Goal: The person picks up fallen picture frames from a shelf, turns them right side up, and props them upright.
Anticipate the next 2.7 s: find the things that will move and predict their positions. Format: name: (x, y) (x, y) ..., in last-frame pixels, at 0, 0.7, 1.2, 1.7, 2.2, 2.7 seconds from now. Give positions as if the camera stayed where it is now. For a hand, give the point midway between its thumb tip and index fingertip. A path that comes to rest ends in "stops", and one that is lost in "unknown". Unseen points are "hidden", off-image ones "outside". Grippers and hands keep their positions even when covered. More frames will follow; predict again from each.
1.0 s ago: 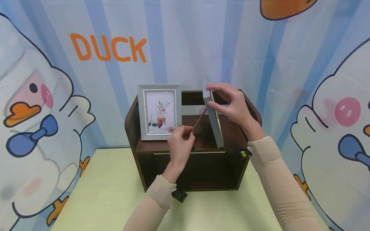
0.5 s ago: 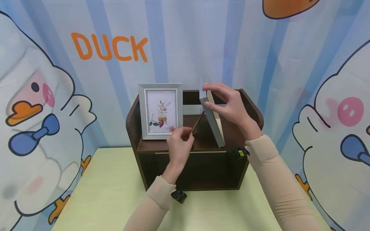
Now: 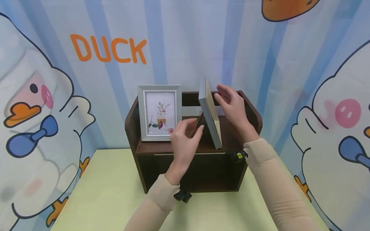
left hand: (199, 123) (208, 118) (202, 118) (196, 117) (193, 115) (192, 115)
right hand: (213, 92) (209, 102) (212, 104) (219, 105) (226, 107) (229, 110)

